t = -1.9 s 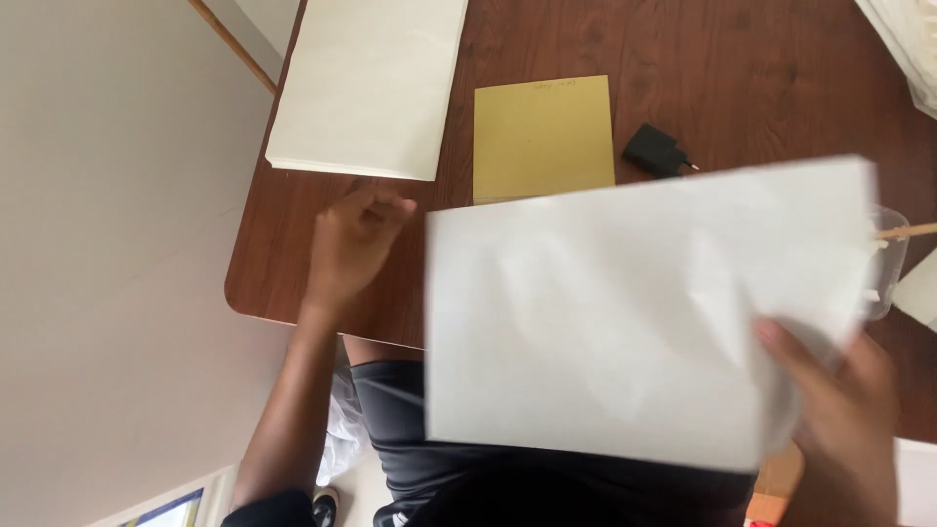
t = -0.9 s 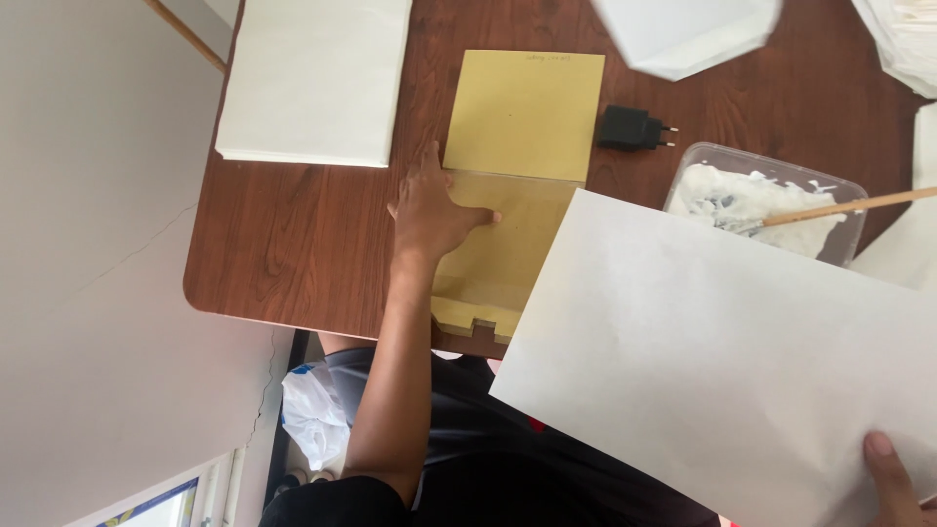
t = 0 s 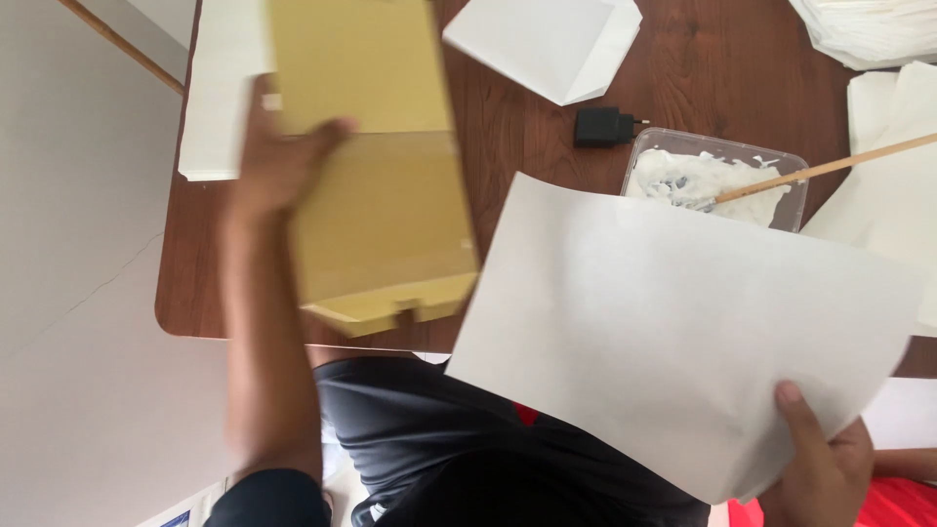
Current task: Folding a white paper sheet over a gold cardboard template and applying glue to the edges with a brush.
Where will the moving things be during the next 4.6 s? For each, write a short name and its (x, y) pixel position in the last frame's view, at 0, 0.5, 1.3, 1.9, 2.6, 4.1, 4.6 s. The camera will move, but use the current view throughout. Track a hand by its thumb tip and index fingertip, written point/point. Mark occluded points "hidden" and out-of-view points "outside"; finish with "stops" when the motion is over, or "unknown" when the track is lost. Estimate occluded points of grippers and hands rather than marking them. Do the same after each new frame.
white paper sheet: (681, 329) (485, 278) (568, 262) stops
gold cardboard template: (373, 161) (305, 256) (455, 253) stops
black plug charger: (603, 126) (603, 126) (597, 129) (767, 105) outside outside outside
folded white paper bag: (545, 41) (545, 41) (545, 41) (574, 38) (630, 42) outside hidden
left hand: (350, 125)/(295, 90) (240, 245)/(177, 188) (491, 123)/(440, 48) (515, 56)/(489, 17) (619, 133)/(623, 103) outside (286, 281)/(283, 284)
right hand: (782, 385)/(790, 367) (554, 291)/(573, 266) (586, 157)/(586, 105) (727, 151)/(758, 67) outside outside (696, 197)/(685, 193)

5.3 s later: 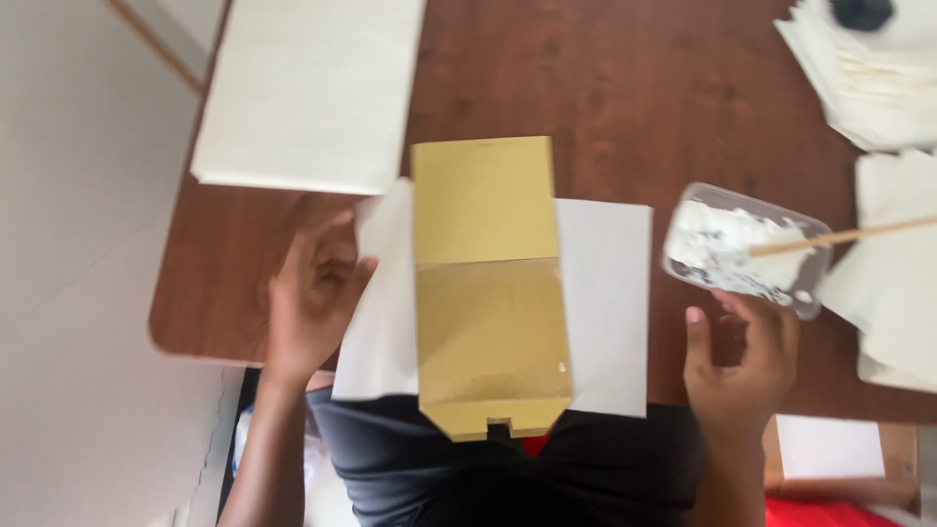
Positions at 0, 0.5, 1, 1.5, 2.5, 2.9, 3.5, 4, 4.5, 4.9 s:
white paper sheet: (603, 307) (603, 307) (603, 307) (603, 307) (484, 290) (501, 289) (507, 290) (515, 285) (515, 290) (540, 281)
gold cardboard template: (489, 285) (489, 285) (489, 285) (513, 279) (598, 245) (612, 250) (614, 252) (614, 252) (612, 244) (661, 221)
clear plastic glue tub with brush: (747, 250) (760, 249) (772, 238) (772, 238) (772, 238) (772, 238) (781, 241) (797, 257) stops
left hand: (370, 265)/(348, 220) (367, 286)/(353, 261) (418, 321)/(455, 290) (416, 320)/(438, 276) (447, 324)/(448, 271) (467, 313)/(470, 268) (526, 327)/(520, 272) (534, 327)/(530, 268) (540, 318)/(531, 254) (559, 320)/(549, 249)
right hand: (693, 310)/(714, 291) (777, 304)/(824, 309) (627, 332)/(633, 313) (532, 375)/(538, 302) (595, 390)/(591, 370) (672, 361)/(668, 355) (733, 299)/(740, 300) (682, 365)/(683, 348) (666, 366)/(639, 359) (767, 383)/(718, 351)

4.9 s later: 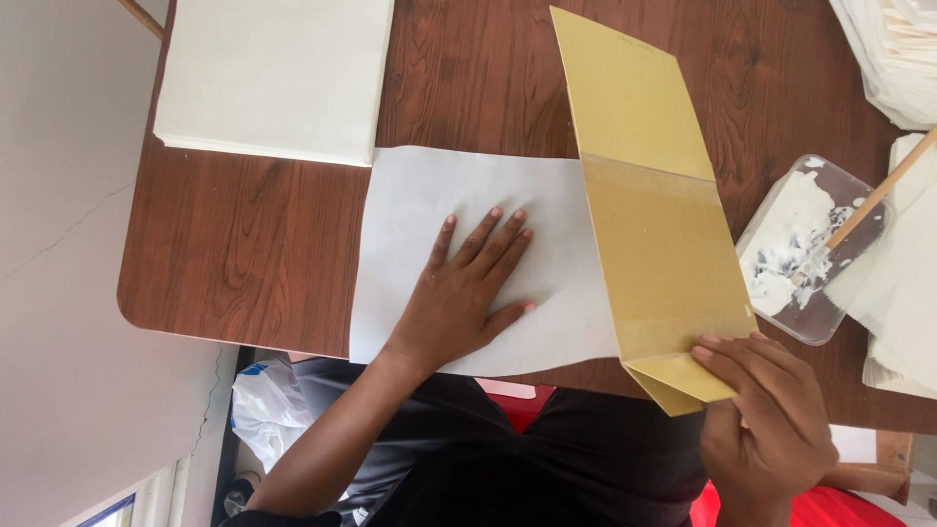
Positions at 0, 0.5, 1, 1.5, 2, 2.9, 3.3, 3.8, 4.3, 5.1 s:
white paper sheet: (520, 263) (520, 266) (611, 273) (495, 257) (507, 262) (507, 266) (491, 267) (502, 269) (492, 276) (593, 260)
gold cardboard template: (651, 205) (674, 184) (457, 242) (596, 211) (622, 201) (616, 192) (622, 195) (624, 200) (625, 197) (641, 141)
left hand: (536, 308)/(529, 231) (539, 347)/(536, 240) (523, 334)/(530, 245) (538, 347)/(535, 237) (525, 300)/(523, 233) (517, 294)/(513, 233) (379, 266)/(326, 223) (371, 273)/(350, 295) (357, 302)/(335, 343) (629, 340)/(617, 335)
right hand: (750, 390)/(700, 353) (773, 416)/(731, 357) (547, 512)/(532, 422) (656, 378)/(604, 359) (631, 341)/(605, 332) (624, 329)/(597, 320) (620, 334)/(599, 324) (621, 335)/(620, 324) (619, 333)/(613, 333) (678, 345)/(676, 312)

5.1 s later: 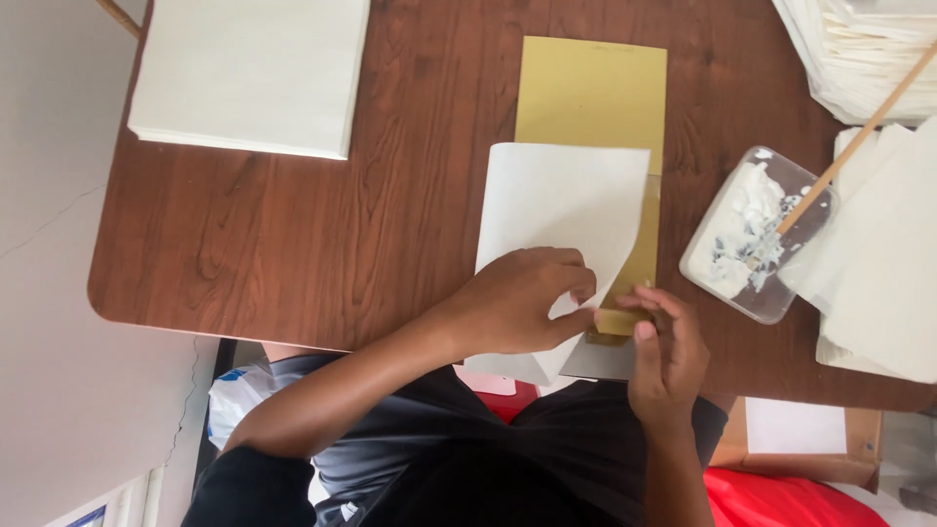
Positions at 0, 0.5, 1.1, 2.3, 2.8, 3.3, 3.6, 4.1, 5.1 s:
white paper sheet: (556, 242) (529, 260) (524, 281) (542, 305) (532, 341) (525, 347) (526, 344) (521, 343) (511, 350)
gold cardboard template: (600, 132) (612, 174) (597, 184) (601, 186) (581, 188) (559, 186) (556, 190) (535, 198) (521, 211)
left hand: (591, 315)/(581, 313) (475, 313)/(489, 245) (509, 295)/(499, 243) (482, 233)/(487, 245) (469, 280)/(490, 266) (459, 280)/(488, 282) (459, 276)/(489, 293) (451, 259)/(447, 292) (458, 264)/(422, 304)
right hand: (639, 322)/(637, 292) (577, 333)/(567, 317) (565, 363)/(559, 349) (625, 313)/(654, 278) (612, 336)/(622, 302) (608, 339)/(608, 303) (603, 328)/(612, 306) (597, 322)/(600, 315) (579, 329)/(592, 326)

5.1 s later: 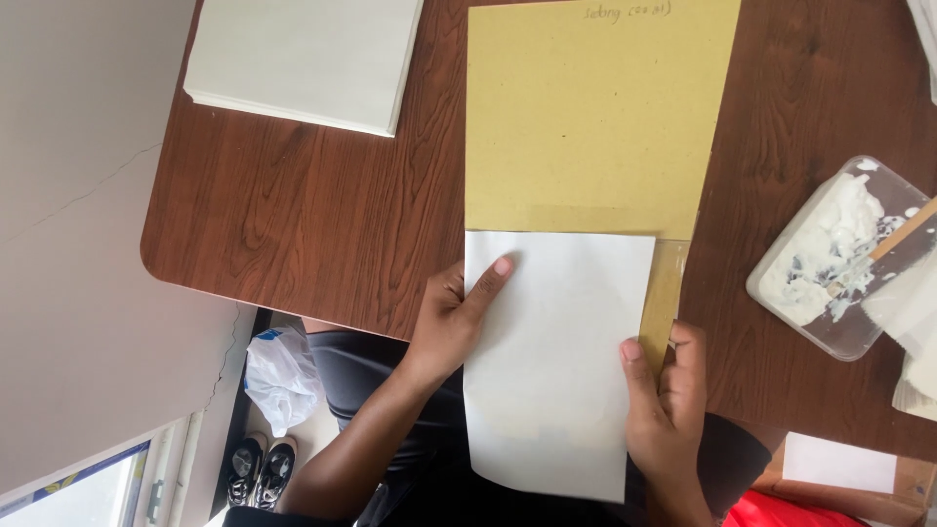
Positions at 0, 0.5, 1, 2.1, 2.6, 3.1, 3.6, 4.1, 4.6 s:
white paper sheet: (553, 359) (550, 342) (551, 345) (553, 279) (551, 272) (550, 278) (551, 272) (560, 279) (557, 281)
gold cardboard template: (583, 212) (575, 190) (580, 187) (587, 142) (582, 142) (582, 142) (582, 142) (582, 142) (593, 125)
left hand: (507, 262)/(464, 300) (513, 247)/(520, 247) (517, 242)/(522, 240) (523, 215)/(528, 172) (523, 217)/(531, 162) (512, 251)/(528, 163) (514, 290)/(535, 165) (529, 238)/(538, 167) (527, 239)/(540, 171)
right hand: (630, 346)/(643, 343) (613, 349)/(637, 304) (615, 350)/(638, 300) (611, 294)/(654, 258) (604, 294)/(593, 244) (628, 351)/(609, 334) (602, 334)/(593, 339) (610, 272)/(665, 258) (624, 247)/(658, 241)

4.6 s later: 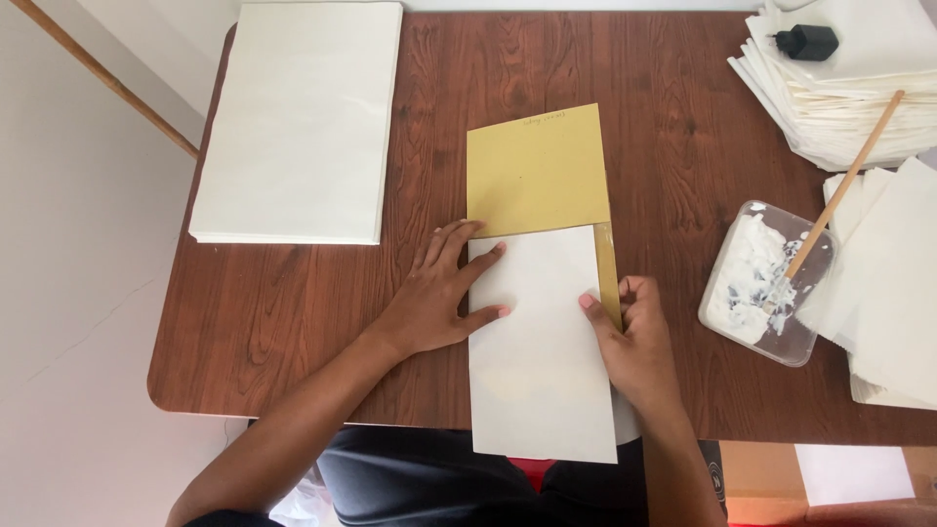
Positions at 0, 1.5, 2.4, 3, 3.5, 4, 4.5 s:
white paper sheet: (539, 344) (514, 353) (509, 346) (507, 325) (512, 338) stops
gold cardboard template: (539, 212) (526, 219) (523, 216) (510, 211) (507, 222) stops
left hand: (505, 312)/(505, 255) (436, 243)/(442, 279) (434, 239)/(449, 269) (439, 229)/(437, 269) (449, 245)/(427, 271) (443, 239)/(458, 242) (482, 321)/(486, 261)
right hand: (587, 304)/(613, 294) (574, 329)/(583, 305) (551, 242)/(558, 220) (555, 228)/(574, 244) (553, 241)/(580, 252) (547, 244)/(586, 231) (566, 264)/(532, 252)

